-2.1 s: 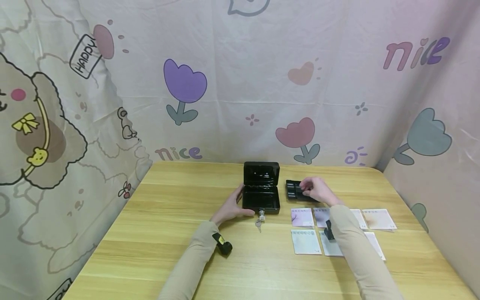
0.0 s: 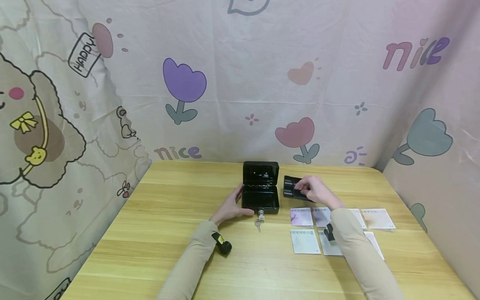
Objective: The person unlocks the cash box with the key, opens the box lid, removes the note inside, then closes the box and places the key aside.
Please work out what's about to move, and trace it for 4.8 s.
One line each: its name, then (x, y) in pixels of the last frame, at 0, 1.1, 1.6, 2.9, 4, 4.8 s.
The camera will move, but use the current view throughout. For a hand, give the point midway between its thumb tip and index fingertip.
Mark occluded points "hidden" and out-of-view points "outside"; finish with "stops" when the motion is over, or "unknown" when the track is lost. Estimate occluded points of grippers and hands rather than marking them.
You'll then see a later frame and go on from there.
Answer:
black plastic coin tray: (299, 188) (269, 193) (262, 197) stops
left hand: (244, 198) (244, 199) (244, 199) (244, 198) (244, 198) (237, 178)
right hand: (297, 192) (268, 196) (260, 197) (255, 199) (254, 190) (281, 169)

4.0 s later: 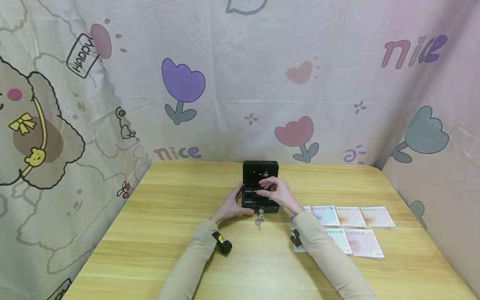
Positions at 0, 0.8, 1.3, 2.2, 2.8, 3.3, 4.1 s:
black metal cash box: (260, 192) (261, 191) (260, 190) (260, 195) (260, 195) (259, 195) (251, 194)
left hand: (244, 197) (237, 177) (236, 172) (238, 185) (239, 194) (238, 196) (239, 191)
right hand: (254, 189) (280, 169) (279, 169) (275, 181) (274, 192) (272, 196) (267, 194)

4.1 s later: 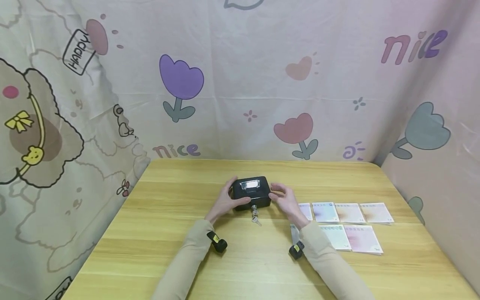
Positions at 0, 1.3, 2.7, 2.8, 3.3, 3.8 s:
small silver keys on a ring: (255, 216) (259, 211) (257, 209) (257, 208) stops
right hand: (266, 191) (256, 209) stops

